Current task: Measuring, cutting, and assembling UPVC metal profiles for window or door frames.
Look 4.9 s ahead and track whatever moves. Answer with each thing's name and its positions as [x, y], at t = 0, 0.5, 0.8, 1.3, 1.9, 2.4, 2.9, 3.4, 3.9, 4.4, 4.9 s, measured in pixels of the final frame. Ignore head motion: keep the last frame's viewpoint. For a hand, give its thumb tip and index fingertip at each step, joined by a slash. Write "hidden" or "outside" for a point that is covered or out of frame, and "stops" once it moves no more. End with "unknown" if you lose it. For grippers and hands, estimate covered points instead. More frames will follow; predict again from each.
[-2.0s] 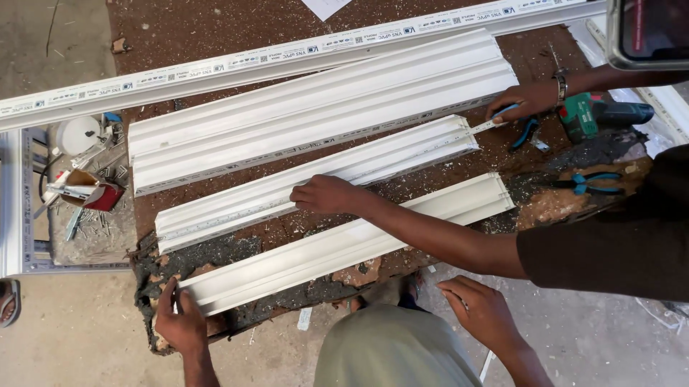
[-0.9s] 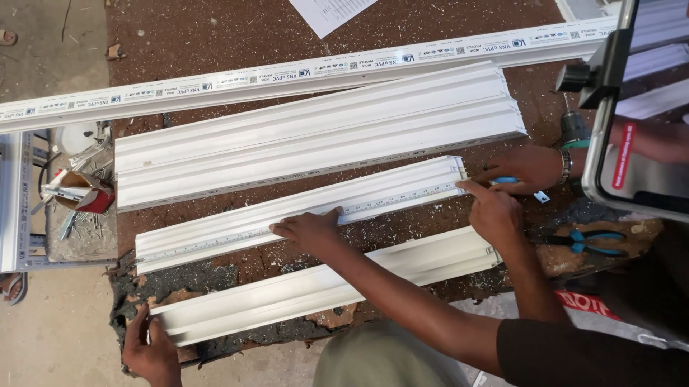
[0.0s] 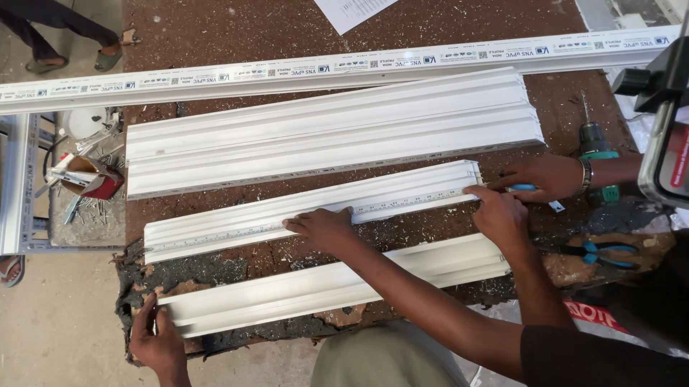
short white uPVC profile: [334, 287] [333, 287] [331, 286] [330, 279] [329, 277] [326, 277] [328, 274] [328, 276] [339, 273] [333, 261] [321, 261]
left hand: [161, 310]/[152, 296] [161, 310]/[152, 296] [162, 309]/[151, 296] [164, 306]/[155, 294] [174, 289]/[167, 280] [169, 298]/[160, 288] [171, 301]/[162, 292] [167, 301]/[160, 292] [171, 300]/[159, 289] [172, 288]/[159, 281] [157, 291]/[146, 283]
right hand: [304, 246]/[286, 219] [299, 258]/[287, 220] [298, 256]/[286, 220] [297, 247]/[286, 218] [304, 241]/[290, 218] [309, 231]/[287, 217] [302, 238]/[287, 216] [304, 233]/[286, 216] [298, 245]/[290, 214] [338, 175]/[303, 199] [339, 195]/[324, 213]

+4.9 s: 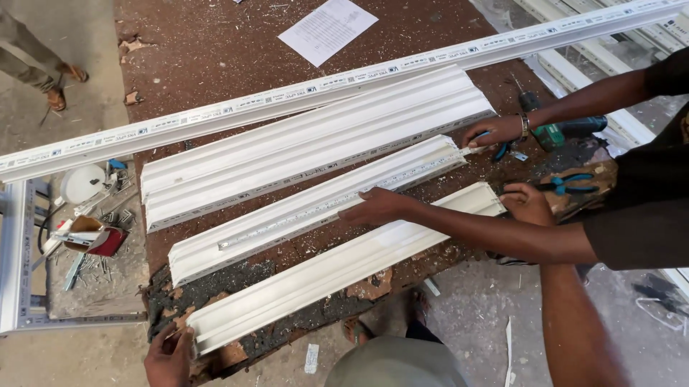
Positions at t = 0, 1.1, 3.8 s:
short white uPVC profile: [347, 266] [338, 276] [359, 273]
left hand: [189, 330]/[175, 326] [189, 340]/[173, 335] [176, 365]/[167, 357]
right hand: [355, 196]/[344, 217] [483, 206]/[487, 197] [501, 211]/[507, 202]

